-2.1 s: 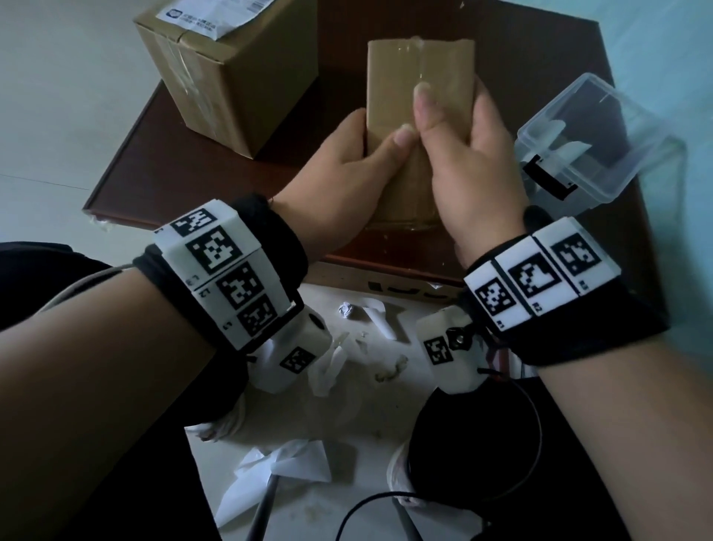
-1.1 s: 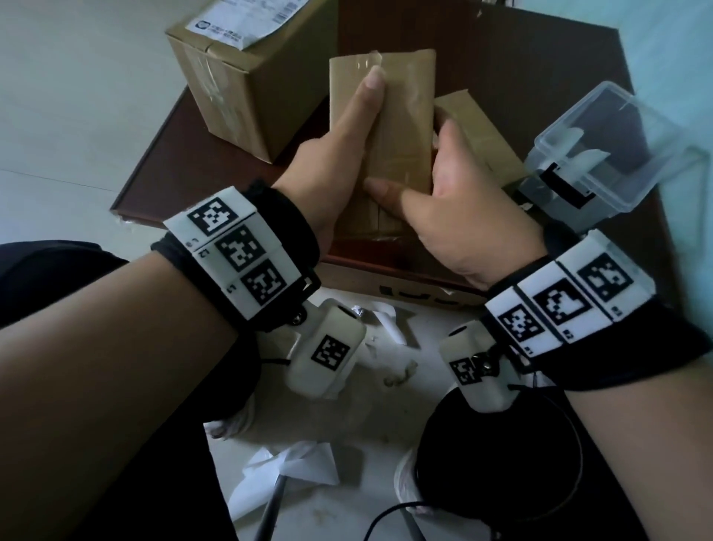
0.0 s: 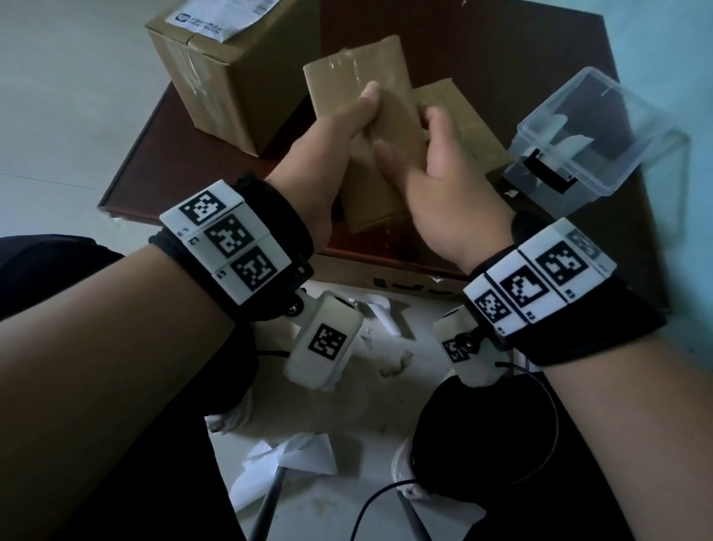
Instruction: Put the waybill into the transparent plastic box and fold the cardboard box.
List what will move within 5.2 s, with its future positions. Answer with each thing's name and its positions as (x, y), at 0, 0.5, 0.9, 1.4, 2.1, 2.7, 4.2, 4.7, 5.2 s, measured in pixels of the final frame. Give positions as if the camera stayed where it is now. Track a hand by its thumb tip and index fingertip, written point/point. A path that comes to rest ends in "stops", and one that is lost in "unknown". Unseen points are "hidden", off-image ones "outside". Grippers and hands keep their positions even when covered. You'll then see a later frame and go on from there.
small plain cardboard box: (367, 132) (389, 109) (363, 118) (397, 106) (370, 110) (391, 113) (356, 133) (372, 131) (393, 135)
left hand: (385, 99)/(392, 130) (396, 100)/(398, 132) (372, 87)/(379, 137) (407, 98)/(412, 131) (362, 66)/(374, 117) (388, 88)/(396, 119) (355, 59)/(366, 112) (369, 82)/(377, 117) (394, 99)/(387, 115)
right hand: (381, 139)/(400, 117) (418, 101)/(428, 114) (381, 136)/(392, 108) (421, 98)/(431, 85) (378, 115)/(422, 58) (397, 98)/(421, 79) (357, 122)/(402, 63) (361, 122)/(404, 73) (420, 87)/(433, 83)

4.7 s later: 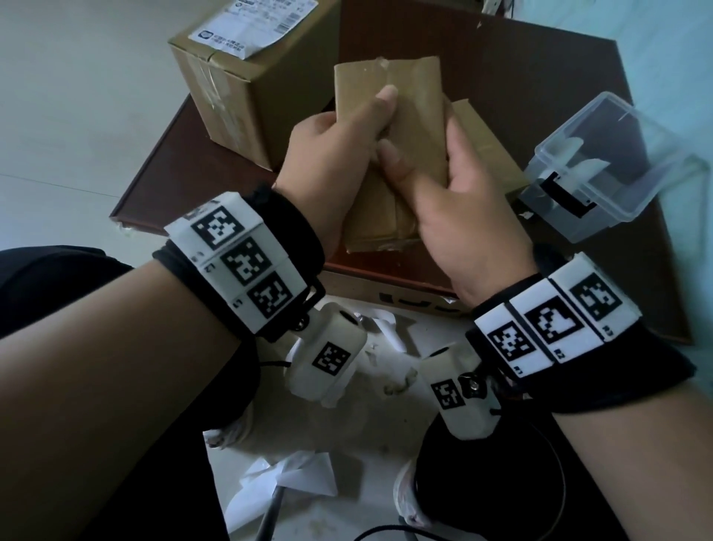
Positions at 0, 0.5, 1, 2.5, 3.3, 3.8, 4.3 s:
small plain cardboard box: (391, 151) (411, 155) (412, 137) (448, 136) (383, 150) (397, 147) (415, 111)
left hand: (390, 103)/(396, 137) (415, 121)/(406, 135) (417, 100)/(416, 136) (382, 91)/(390, 111) (390, 68)/(403, 132) (404, 107)/(394, 139) (342, 80)/(376, 103)
right hand: (382, 142)/(425, 95) (442, 110)/(453, 105) (429, 109)/(463, 80) (505, 87)/(488, 87) (374, 156)/(422, 105) (411, 130)/(410, 134) (423, 134)/(453, 95)

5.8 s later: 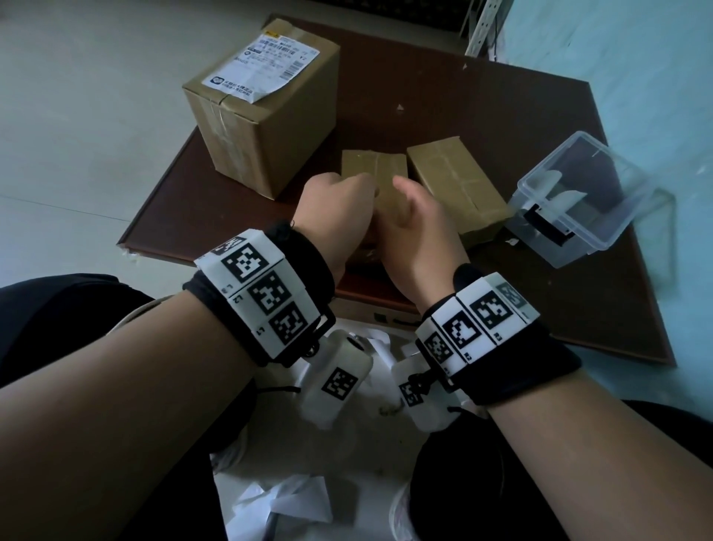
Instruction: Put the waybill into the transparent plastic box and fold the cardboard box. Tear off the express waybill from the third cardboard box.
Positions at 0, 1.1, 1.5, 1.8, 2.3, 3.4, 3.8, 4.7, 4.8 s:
small plain cardboard box: (374, 195) (400, 224) (411, 235) stops
larger taped cardboard box: (265, 108) (265, 108) (265, 108) (269, 100) (241, 106) (441, 92) (512, 37) (543, 41) (547, 33)
white express waybill: (262, 68) (262, 68) (262, 68) (267, 67) (234, 69) (445, 42) outside outside outside
left hand: (371, 191)/(375, 197) (275, 89)/(278, 73) (207, 55)/(187, 40) (219, 86)/(222, 96) (207, 89)/(206, 90) (426, 30)/(414, 36) outside outside outside
right hand: (371, 201)/(397, 170) (289, 125)/(316, 104) (256, 100)/(287, 97) (257, 59)/(304, 103) (266, 90)/(267, 96) (515, 76)/(467, 84) (613, 27)/(512, 68) (675, 6)/outside outside

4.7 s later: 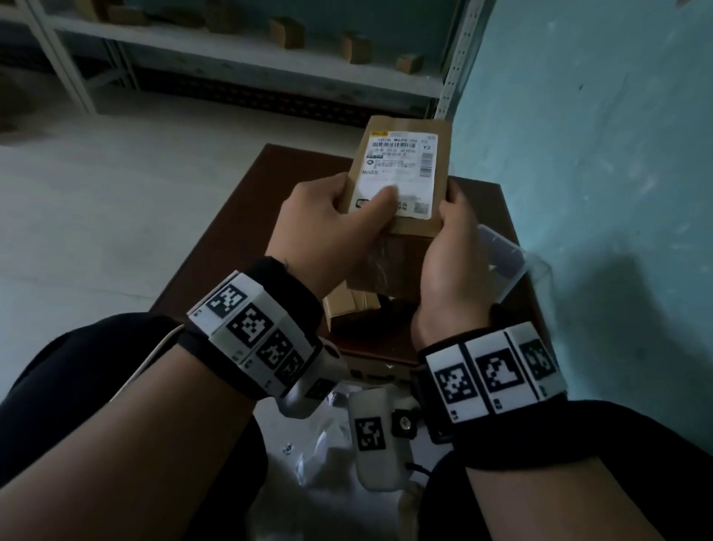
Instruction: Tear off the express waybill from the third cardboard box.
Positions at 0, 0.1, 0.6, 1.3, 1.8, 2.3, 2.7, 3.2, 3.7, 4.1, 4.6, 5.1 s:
larger taped cardboard box: (396, 206) (397, 204) (443, 224) (422, 245) (423, 239) (436, 248) (442, 245) (441, 240) (442, 242) (455, 232) (455, 246) (458, 262)
white express waybill: (397, 173) (399, 168) (443, 199) (418, 218) (420, 211) (430, 219) (437, 216) (435, 213) (436, 215) (446, 207) (451, 204) (460, 219)
left hand: (390, 185)/(384, 192) (392, 182)/(388, 190) (456, 226)/(426, 217) (440, 253)/(404, 229) (456, 251)/(406, 225) (454, 251)/(410, 241) (458, 246)/(416, 240) (442, 231)/(416, 237) (457, 240)/(420, 235) (454, 243)/(437, 193) (457, 250)/(455, 237) (472, 265)/(464, 250)
right hand: (439, 199)/(420, 167) (440, 195)/(423, 166) (478, 228)/(474, 197) (454, 249)/(450, 215) (457, 234)/(450, 205) (479, 235)/(470, 213) (489, 238)/(474, 213) (488, 237)/(484, 207) (489, 236)/(487, 208) (490, 234)/(514, 204) (482, 226)/(472, 213) (487, 225)/(473, 223)

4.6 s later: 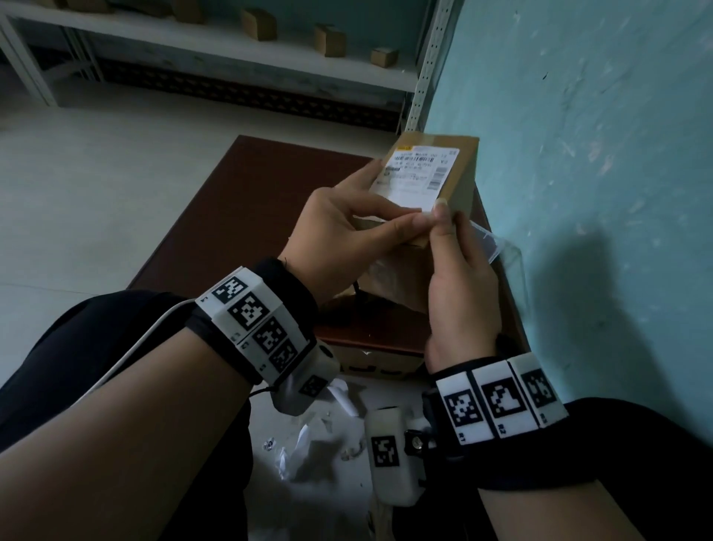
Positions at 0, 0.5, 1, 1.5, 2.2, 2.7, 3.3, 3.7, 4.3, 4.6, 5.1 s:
larger taped cardboard box: (418, 220) (420, 235) (395, 241) (394, 242) (396, 241) (394, 243) stops
white express waybill: (413, 178) (421, 192) (397, 197) stops
left hand: (420, 225)/(419, 213) (434, 237)/(428, 225) (411, 228)/(403, 227) (408, 224)/(405, 232) (404, 217)/(402, 221) (399, 214)/(398, 222) (400, 215)/(398, 218) (398, 214)/(398, 218) stops
right hand: (444, 201)/(438, 192) (447, 197)/(439, 202) (427, 189)/(410, 211) (434, 195)/(413, 215) (437, 213)/(413, 215) (432, 212)/(409, 212) (432, 211)/(412, 216) (428, 212)/(404, 215) (428, 215)/(403, 218) stops

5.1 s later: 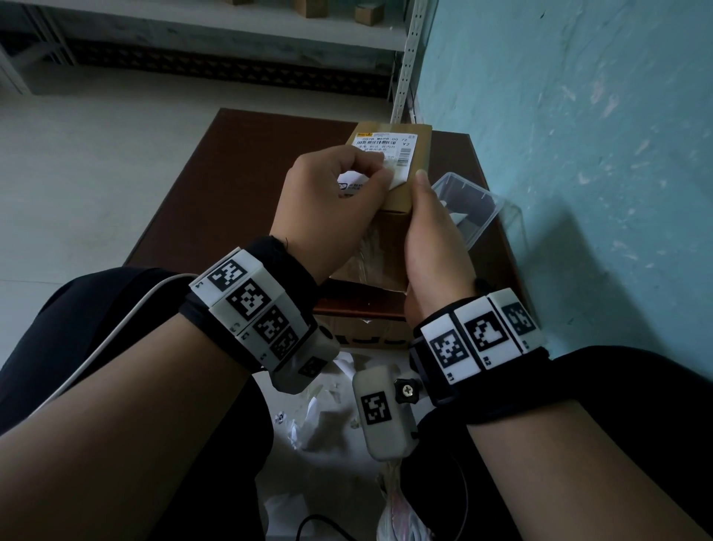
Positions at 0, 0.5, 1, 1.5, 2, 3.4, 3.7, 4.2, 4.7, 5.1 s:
left hand: (383, 165)/(384, 170) (382, 165)/(386, 169) (381, 163)/(382, 162) (377, 161)/(381, 165) (374, 158)/(376, 169) (406, 169)/(408, 167) (398, 182)/(403, 174) (399, 176)/(406, 174) (401, 173)/(405, 161) (395, 172)/(403, 160)
right hand: (422, 170)/(397, 179) (421, 171)/(397, 180) (420, 168)/(394, 185) (415, 171)/(388, 189) (416, 169)/(385, 191) (428, 172)/(396, 189) stops

